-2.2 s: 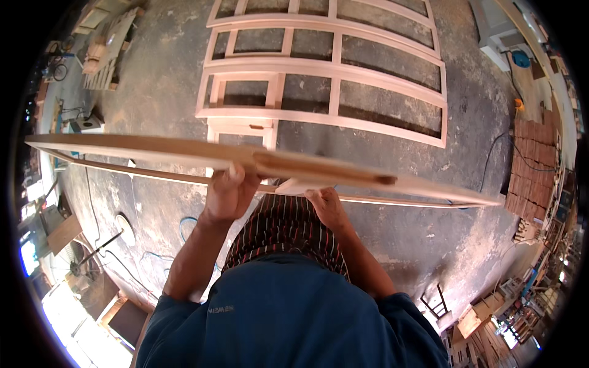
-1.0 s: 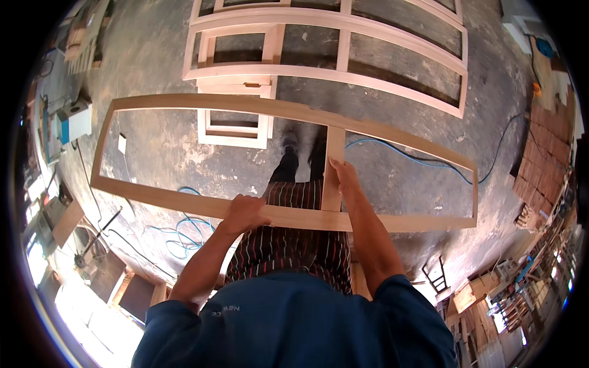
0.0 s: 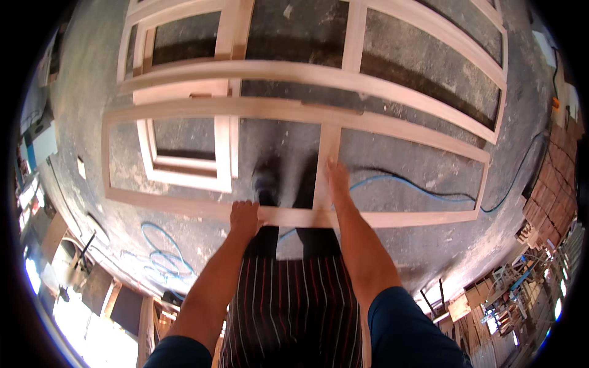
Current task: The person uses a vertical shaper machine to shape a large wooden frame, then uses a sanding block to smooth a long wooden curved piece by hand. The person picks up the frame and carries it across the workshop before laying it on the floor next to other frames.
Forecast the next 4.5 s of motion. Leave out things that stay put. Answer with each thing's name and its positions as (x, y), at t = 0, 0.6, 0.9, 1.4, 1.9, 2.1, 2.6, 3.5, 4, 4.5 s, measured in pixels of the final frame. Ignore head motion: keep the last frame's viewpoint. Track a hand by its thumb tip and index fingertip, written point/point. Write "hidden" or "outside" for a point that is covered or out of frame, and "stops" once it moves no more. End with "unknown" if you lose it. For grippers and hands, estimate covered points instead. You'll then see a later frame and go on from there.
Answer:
long wooden frame with crossbar and routed groove: (327, 167) (319, 151) (319, 156) stops
left hand: (264, 221)/(255, 208) (281, 252)/(270, 238) (270, 278)/(261, 265) (226, 290)/(219, 276) (227, 282)/(222, 278) (227, 278)/(222, 278) (446, 295)/(436, 287) (554, 225)/(549, 222) (513, 251)/(509, 253) (519, 224)/(514, 224)
right hand: (325, 162)/(325, 167) (318, 165)/(320, 168) (332, 218)/(332, 220) (352, 304)/(349, 303) (337, 344)/(333, 341) (358, 330)/(354, 328) (441, 307)/(439, 303) (495, 276)/(495, 273) (543, 215)/(541, 213) (563, 188)/(560, 184)

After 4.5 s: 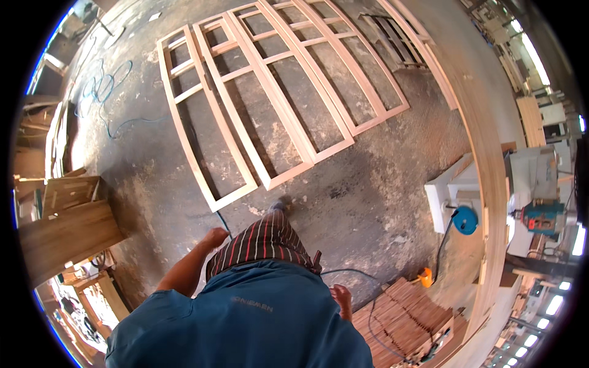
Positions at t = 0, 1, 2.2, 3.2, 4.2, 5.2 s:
long wooden frame with crossbar: (237, 74) (237, 74) (237, 74) (237, 74) (261, 125) (255, 24)
left hand: (227, 237)/(225, 237) (281, 270)/(278, 271) (249, 206)/(250, 209) (276, 218)/(275, 222) (314, 209)/(305, 210) (251, 170)/(266, 169)
right hand: (335, 288)/(335, 286) (391, 180)/(389, 181) (381, 209)/(381, 207) (378, 185)/(377, 189) (302, 178)/(299, 174) (324, 122)/(330, 125)

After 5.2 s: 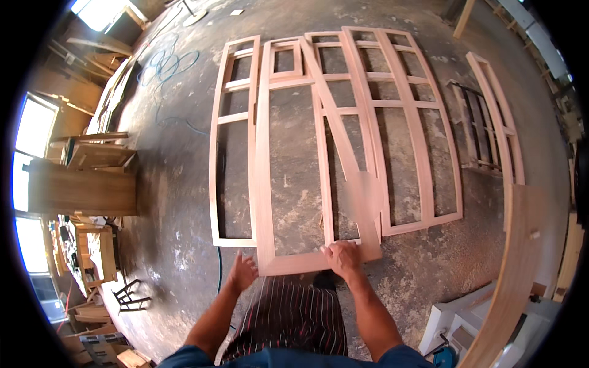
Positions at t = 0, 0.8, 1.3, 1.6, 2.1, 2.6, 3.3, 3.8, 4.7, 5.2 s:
long wooden frame with crossbar: (291, 83) (298, 57) (305, 81) (309, 86) outside hidden (546, 300) (508, 355) outside outside
left hand: (238, 254)/(255, 257) (300, 190)/(306, 196) (323, 134)/(321, 139) (335, 182)/(330, 184) (289, 317)/(320, 301) unknown
right hand: (326, 248)/(333, 252) (355, 259)/(346, 255) (333, 277)/(326, 274) (329, 316)/(319, 313) (321, 340)/(311, 336) outside outside outside outside outside

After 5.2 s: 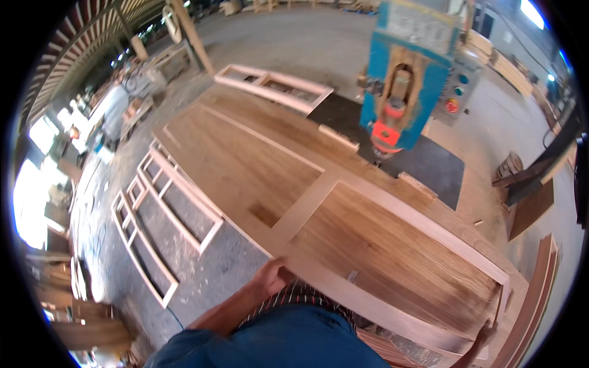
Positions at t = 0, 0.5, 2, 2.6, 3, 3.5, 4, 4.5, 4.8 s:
long wooden frame with crossbar: (304, 208) (314, 213) (334, 226) (332, 229) (330, 239) (332, 234) (344, 218) stops
left hand: (289, 259)/(297, 251) (270, 245)/(280, 243) (242, 221)/(256, 222) (246, 226)/(257, 223) (248, 233)/(248, 230) (244, 233)/(247, 235) (254, 214)/(255, 213) (256, 214)/(260, 215) (256, 213)/(263, 216)
right hand: (488, 321)/(494, 321) (421, 313)/(421, 327) (429, 321)/(428, 327) (421, 337)/(417, 330) (421, 329)/(416, 327) (422, 334)/(420, 335) (431, 328)/(431, 325) (427, 323)/(429, 323) (425, 324)/(426, 323)

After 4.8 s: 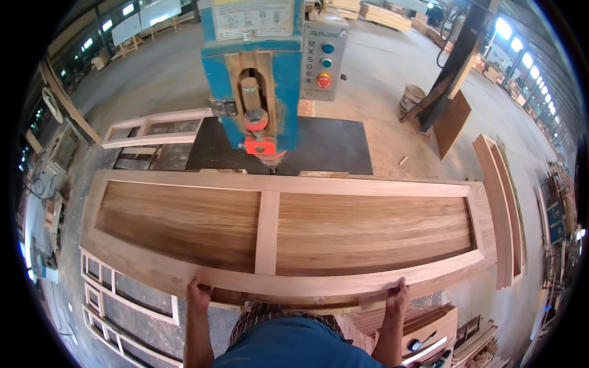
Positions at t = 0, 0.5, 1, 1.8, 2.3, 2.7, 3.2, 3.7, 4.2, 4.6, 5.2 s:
long wooden frame with crossbar: (267, 233) (265, 232) (264, 231) (266, 230) (268, 230) (269, 230) (270, 231) (271, 234) (290, 236) (284, 237) (272, 236)
left hand: (192, 272)/(199, 270) (192, 273)/(196, 269) (186, 275)/(192, 269) (193, 276)/(197, 272) (198, 274)/(203, 273) (205, 275)/(210, 279) (208, 279)/(208, 290) (206, 176)/(200, 169) (219, 162)/(214, 166) (225, 177)/(220, 177) (224, 173)/(218, 174)
right hand: (404, 279)/(405, 278) (404, 277)/(405, 277) (405, 278)/(406, 278) (404, 276)/(405, 276) (403, 273)/(402, 275) (405, 272)/(401, 275) (396, 234)/(395, 240) (335, 164)/(344, 155) (348, 172)/(348, 162) (341, 173)/(340, 176) (323, 175)/(333, 178)

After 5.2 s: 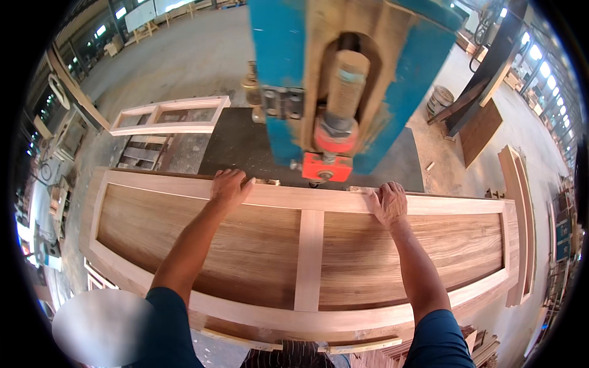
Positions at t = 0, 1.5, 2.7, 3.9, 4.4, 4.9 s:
long wooden frame with crossbar: (309, 260) (315, 270) (315, 276) (308, 277) (312, 276) (316, 275)
long wooden jig board with stop blocks: (336, 262) (343, 269) stops
left hand: (251, 180)/(243, 181) (259, 192)/(256, 185) (228, 206)/(226, 196) (217, 210)/(212, 208) (221, 216)/(217, 211) (227, 214)/(222, 207)

